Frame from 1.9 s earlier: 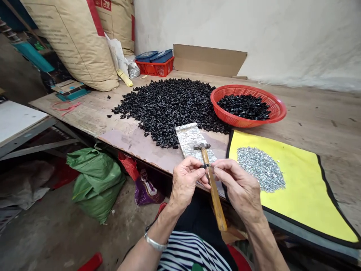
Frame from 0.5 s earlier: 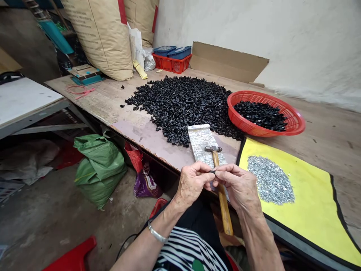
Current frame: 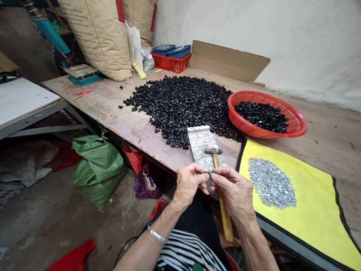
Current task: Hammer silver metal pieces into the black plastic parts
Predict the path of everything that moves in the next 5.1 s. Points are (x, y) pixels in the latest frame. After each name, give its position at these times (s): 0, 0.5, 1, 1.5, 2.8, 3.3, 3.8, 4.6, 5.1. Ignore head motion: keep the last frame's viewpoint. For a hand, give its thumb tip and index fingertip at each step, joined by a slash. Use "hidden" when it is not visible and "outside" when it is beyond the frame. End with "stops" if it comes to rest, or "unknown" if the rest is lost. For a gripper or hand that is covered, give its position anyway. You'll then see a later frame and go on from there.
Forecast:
wooden-handled hammer: (221, 193) (224, 194) (222, 181) (215, 181) (218, 179) (222, 178) (221, 183) (221, 191) (221, 191)
small black plastic part: (209, 173) (195, 161) (194, 161) (194, 161) (193, 161) (194, 161) (193, 161) (207, 171) (224, 155)
left hand: (211, 174)/(207, 174) (195, 160)/(193, 161) (196, 160)/(193, 161) (196, 160)/(192, 161) (193, 162)/(192, 161) (194, 162)/(192, 161) (194, 161)/(191, 162) (207, 170)/(202, 171) (204, 169)/(204, 167)
right hand: (214, 173)/(215, 171) (214, 184)/(220, 186) (217, 186)/(221, 193) (218, 187)/(218, 192) (219, 186)/(222, 179) (217, 187)/(220, 180) unknown

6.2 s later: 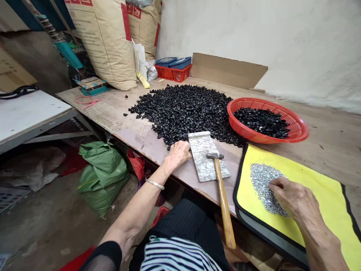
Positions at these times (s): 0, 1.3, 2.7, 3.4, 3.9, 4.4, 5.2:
small black plastic part: hidden (202, 175) (205, 179) (202, 181) (204, 180) (202, 176) (197, 169)
left hand: (188, 154)/(188, 154) (201, 173)/(197, 171) (211, 183)/(205, 177) (206, 183)/(200, 180) (207, 181)/(203, 182) (202, 175)/(199, 175) (197, 171)/(195, 169)
right hand: (270, 185)/(269, 187) (214, 186)/(216, 185) (209, 177)/(210, 176) (206, 180)/(210, 181) (206, 181)/(210, 182) (213, 175)/(213, 174) (219, 190)/(222, 197)

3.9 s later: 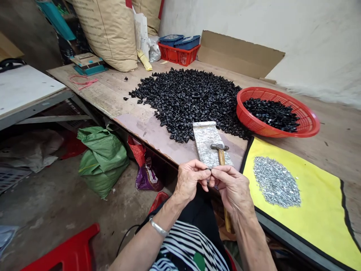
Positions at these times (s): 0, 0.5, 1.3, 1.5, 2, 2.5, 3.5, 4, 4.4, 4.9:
wooden-handled hammer: (225, 186) (225, 186) (229, 182) (227, 182) (222, 181) (243, 180) (228, 182) (230, 180) (242, 180) (222, 182)
small black plastic part: (210, 170) (207, 166) (201, 159) stops
left hand: (213, 171)/(208, 171) (207, 164)/(203, 165) (201, 160)/(199, 159) (200, 160)/(198, 158) (203, 159)/(198, 159) (201, 160)/(198, 159) (201, 162)/(199, 161) stops
right hand: (212, 170)/(215, 172) (218, 165)/(217, 164) (223, 180)/(224, 186) (224, 186)/(224, 186) (223, 187)/(222, 182) (234, 188)/(239, 173) (226, 181)/(226, 169) (226, 184)/(225, 184) (236, 188)/(236, 176) (232, 190)/(230, 177)

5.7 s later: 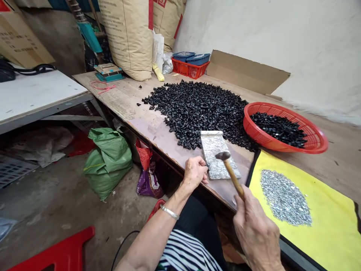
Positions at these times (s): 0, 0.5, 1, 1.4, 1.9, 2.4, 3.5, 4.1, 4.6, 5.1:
wooden-handled hammer: (238, 187) (236, 195) stops
small black plastic part: (208, 167) (207, 167) (222, 186) (221, 187) (222, 183) hidden hidden hidden hidden hidden
small black plastic part: hidden hidden hidden hidden hidden hidden (212, 165) (216, 177) (218, 180) (214, 182)
left hand: (206, 170)/(206, 167) (207, 169)/(205, 168) (222, 188)/(219, 187) (220, 189)/(217, 186) (211, 185)/(212, 184) (188, 157)/(189, 157) (211, 161)/(209, 163) (218, 170)/(215, 176) (219, 177)/(218, 180) (217, 180)/(215, 181)
right hand: (236, 199)/(238, 185) (233, 188)/(233, 181) (235, 183)/(225, 186) (234, 185)/(223, 187) (230, 178)/(235, 187) (270, 177)/(270, 178) (249, 184)/(247, 191) (220, 176)/(221, 179) (220, 179)/(223, 180) (216, 179)/(219, 181)

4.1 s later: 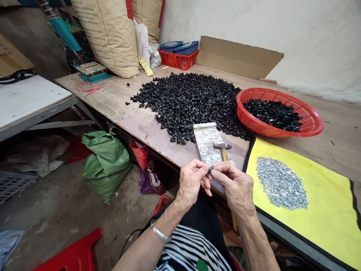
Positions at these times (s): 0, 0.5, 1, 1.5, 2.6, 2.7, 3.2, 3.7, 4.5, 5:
wooden-handled hammer: (229, 185) (229, 185) (229, 185) (230, 186) (241, 182) (224, 182) (234, 180) (238, 184) (229, 182) (232, 186)
small black plastic part: (209, 172) (211, 175) (207, 177) (202, 165) (203, 160) (201, 160) (203, 160) (201, 160) (201, 160) (207, 170)
left hand: (210, 165)/(208, 171) (212, 172)/(211, 175) (210, 175)/(208, 176) (204, 163)/(201, 164) (201, 161)/(199, 160) (202, 161)/(199, 160) (201, 161)/(199, 160) (201, 161)/(199, 160) (202, 161)/(199, 161) (208, 171)/(202, 171)
right hand: (213, 171)/(214, 173) (213, 174)/(217, 174) (209, 174)/(212, 175) (222, 170)/(229, 171) (230, 185)/(230, 177) (226, 186)/(227, 182) (231, 187)/(231, 178) (231, 189)/(236, 179) (225, 187)/(225, 181) (231, 178)/(228, 174)

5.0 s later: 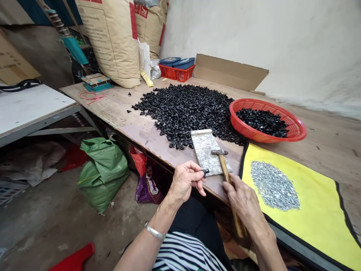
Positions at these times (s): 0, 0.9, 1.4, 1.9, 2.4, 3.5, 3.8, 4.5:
small black plastic part: (205, 172) (216, 181) hidden hidden hidden hidden hidden hidden
small black plastic part: hidden hidden hidden hidden (185, 149) (214, 181) (216, 183) (225, 175)
left hand: (207, 172)/(201, 173) (211, 183)/(215, 192) (197, 174)/(196, 172) (181, 149)/(181, 146) (187, 152)/(184, 147) (215, 180)/(209, 178) (218, 182)/(212, 180) (228, 178)/(223, 175)
right hand: (228, 180)/(225, 177) (217, 183)/(215, 182) (266, 121)/(266, 124) unknown

